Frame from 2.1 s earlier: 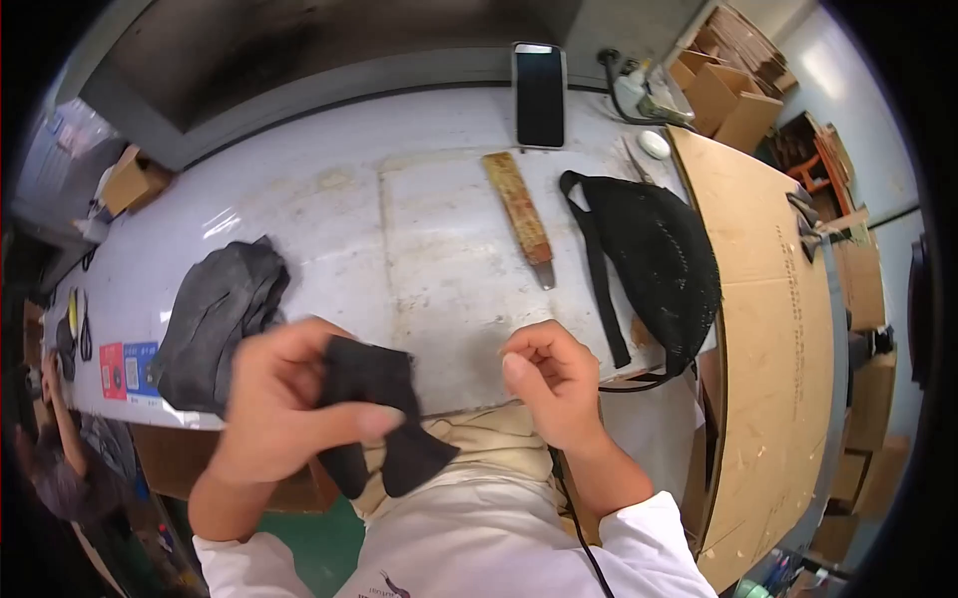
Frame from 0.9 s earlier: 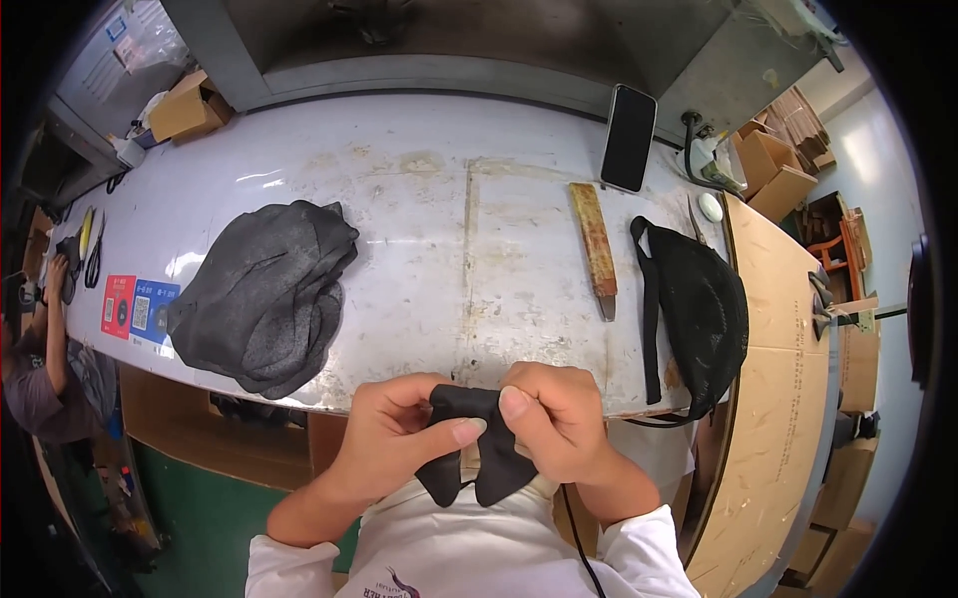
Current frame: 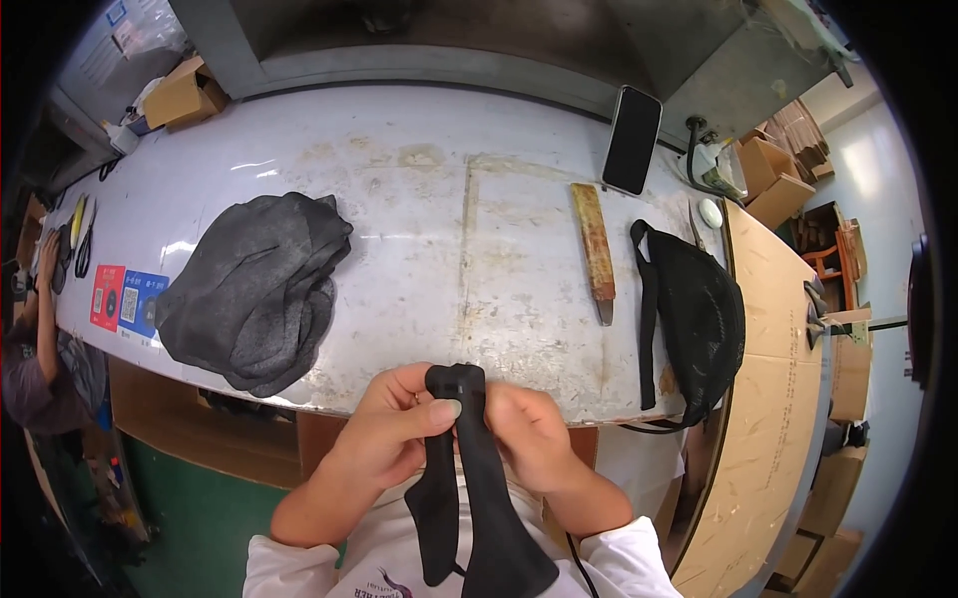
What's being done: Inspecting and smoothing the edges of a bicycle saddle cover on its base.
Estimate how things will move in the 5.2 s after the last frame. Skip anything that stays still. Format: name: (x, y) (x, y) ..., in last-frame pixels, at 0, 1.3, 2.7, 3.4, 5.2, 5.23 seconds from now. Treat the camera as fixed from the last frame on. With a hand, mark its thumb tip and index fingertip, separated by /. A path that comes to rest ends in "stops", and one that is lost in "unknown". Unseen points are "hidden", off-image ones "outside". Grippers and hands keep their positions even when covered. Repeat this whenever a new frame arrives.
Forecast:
black bicycle saddle with fitted cover: (476, 478) (457, 468) (496, 456) (460, 490) (476, 371) (477, 374)
left hand: (452, 407)/(465, 390) (437, 391)/(445, 370) (491, 439)/(470, 450) (492, 423)/(465, 459) (496, 404)/(504, 410) (496, 409)/(502, 418)
right hand: (475, 408)/(476, 422) (471, 510)/(483, 505) (505, 465)/(502, 441) (531, 434)/(513, 411) (520, 397)/(508, 347) (522, 399)/(501, 352)

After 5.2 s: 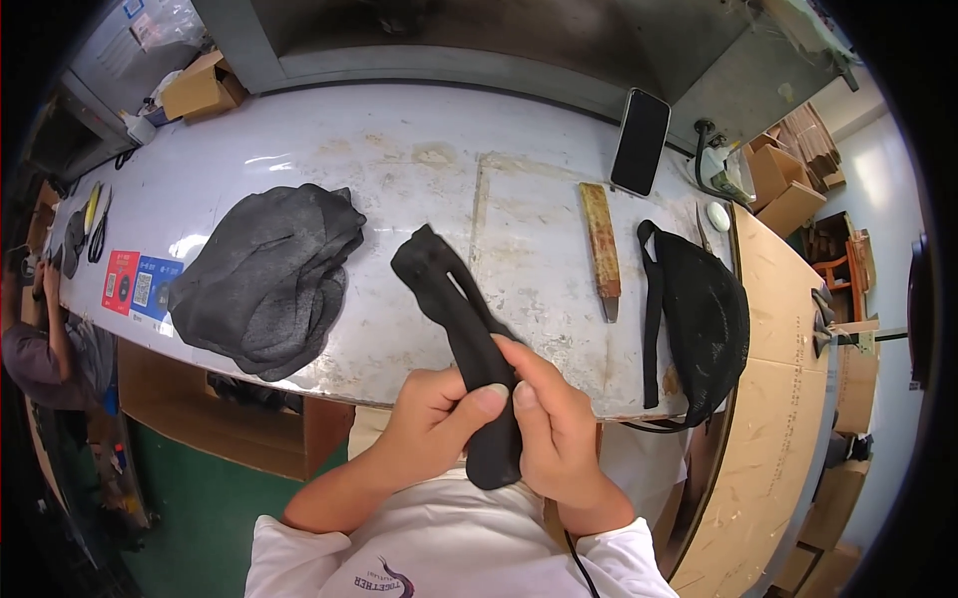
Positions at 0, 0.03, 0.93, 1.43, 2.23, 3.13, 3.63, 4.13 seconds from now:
black bicycle saddle with fitted cover: (479, 359) (480, 362) (485, 353) (408, 383) (385, 419) (392, 444) (390, 437) (451, 442)
left hand: (498, 392)/(506, 398) (497, 397)/(504, 406) (507, 425)/(499, 448) (492, 428)/(489, 410) (462, 454)/(456, 407) (467, 489)/(473, 445) (466, 445)/(469, 413) (456, 400)/(464, 389)
right hand: (521, 386)/(510, 335) (523, 387)/(503, 340) (525, 373)/(506, 331) (543, 359)/(566, 309) (498, 410)/(515, 418) (496, 416)/(511, 456) (519, 394)/(514, 421) (521, 392)/(516, 423)

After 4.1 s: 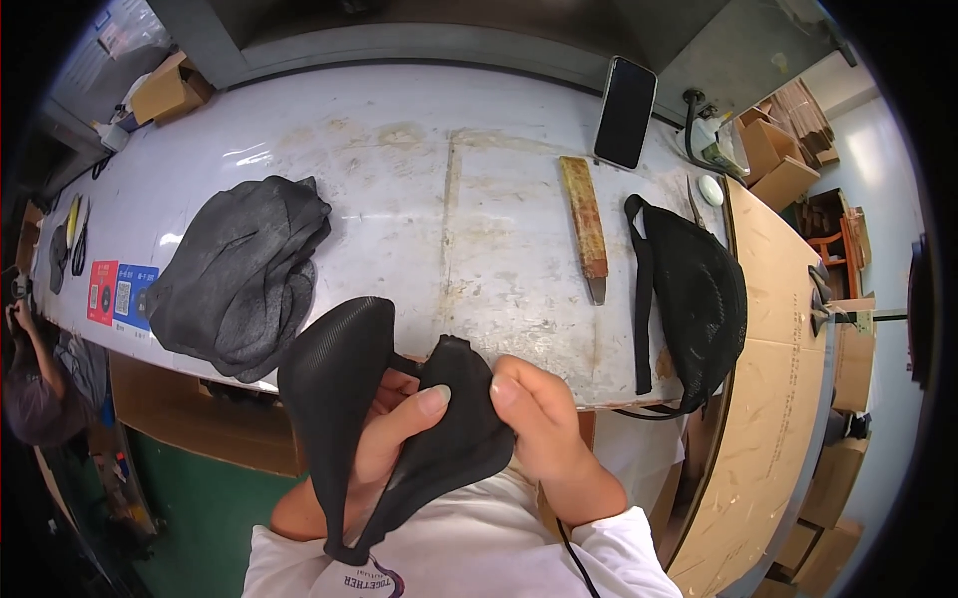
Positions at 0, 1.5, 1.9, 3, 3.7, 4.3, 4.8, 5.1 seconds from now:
black bicycle saddle with fitted cover: (427, 441) (483, 422) (433, 372) (488, 411) (455, 470) (476, 461) (490, 434) (509, 418)
left hand: (429, 396)/(439, 383) (363, 386)/(379, 387) (381, 378)/(376, 376) (417, 380)/(425, 404) (425, 407)/(439, 434) (454, 403)/(452, 428) (465, 385)/(454, 419) (485, 379)/(467, 400)
right hand: (498, 386)/(495, 418) (544, 434)/(527, 422) (487, 457)/(511, 386) (461, 437)/(475, 386) (475, 451)/(475, 351) (500, 436)/(486, 342) (517, 411)/(537, 308) (539, 376)/(547, 300)

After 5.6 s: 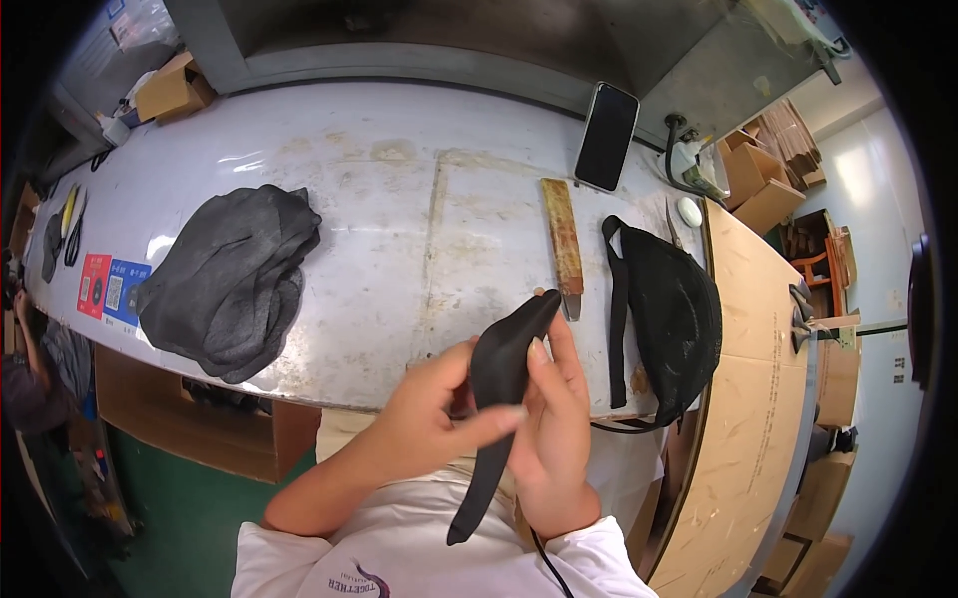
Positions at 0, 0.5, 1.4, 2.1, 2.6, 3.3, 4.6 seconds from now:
black bicycle saddle with fitted cover: (501, 381) (503, 413) (367, 256) hidden hidden hidden hidden
black split bicycle saddle base: (799, 333) (799, 333) (799, 333) (799, 333) (799, 333) (799, 333) (761, 271)
left hand: (507, 406)/(504, 368) (450, 382)/(462, 377) (348, 356)/(414, 378) (387, 353)/(416, 375) (485, 400)/(485, 395) (491, 396)/(483, 393) (490, 406)/(489, 402)
right hand: (543, 346)/(545, 302) (592, 348)/(551, 311) (440, 431)/(444, 375) (389, 536)/(377, 485) (704, 401)/(696, 402) (794, 338)/(790, 339) (778, 337)/(787, 318)

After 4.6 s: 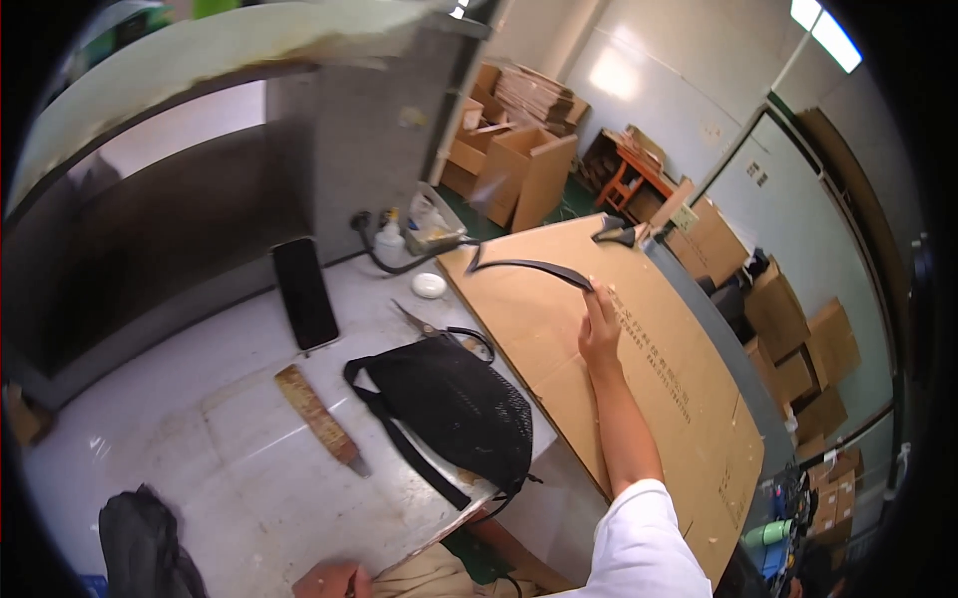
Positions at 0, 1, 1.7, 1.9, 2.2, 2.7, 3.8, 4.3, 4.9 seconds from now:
black split bicycle saddle base: (539, 268) outside (294, 563) (292, 571) (323, 597) (293, 569) outside stops
black saddle cover sheet: hidden hidden hidden hidden hidden (134, 573) (128, 582) hidden outside
left hand: (354, 576)/(353, 573) outside/(189, 573) (227, 558)/(227, 568) (211, 574)/(228, 584) (231, 578)/(255, 581) (183, 569)/(168, 565) (111, 587)/(111, 583) unknown
right hand: (595, 308)/(590, 288) outside (360, 542)/(360, 526) (363, 549)/(366, 547) (380, 567)/(362, 568) (351, 538)/(347, 528) (185, 584)/(158, 559) (189, 591)/(161, 568) outside

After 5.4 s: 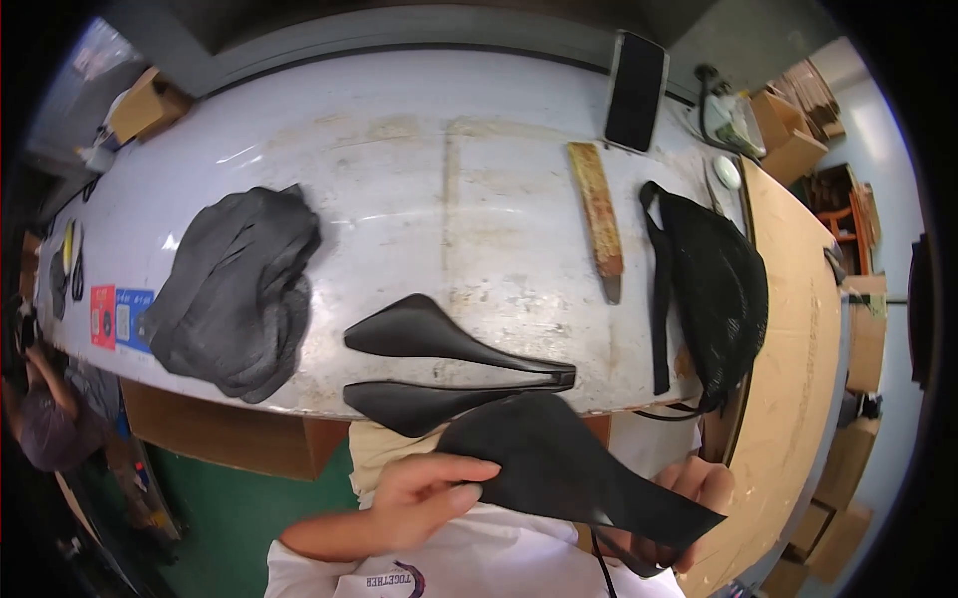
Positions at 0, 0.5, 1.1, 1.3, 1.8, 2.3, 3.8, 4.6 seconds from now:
black split bicycle saddle base: (434, 363) (461, 405) (441, 400) (433, 396) (439, 374) (453, 461) (650, 476) (666, 457)
black saddle cover sheet: (561, 466) (452, 382) (439, 372) (436, 371) (438, 359) (459, 453) (638, 532) (647, 516)
left hand: (462, 501)/(460, 423) (412, 446)/(383, 351) (389, 432)/(366, 337) (392, 433)/(373, 341) (387, 415)/(320, 356) (370, 463)/(375, 425) (451, 468)/(460, 465) (490, 486)/(496, 480)
right hand: (691, 566)/(693, 541) (580, 387)/(596, 397) (564, 390)/(583, 395) (561, 384)/(575, 391) (561, 381)/(573, 370) (611, 339)/(496, 341) (576, 450)/(589, 421) (528, 492)/(523, 477)

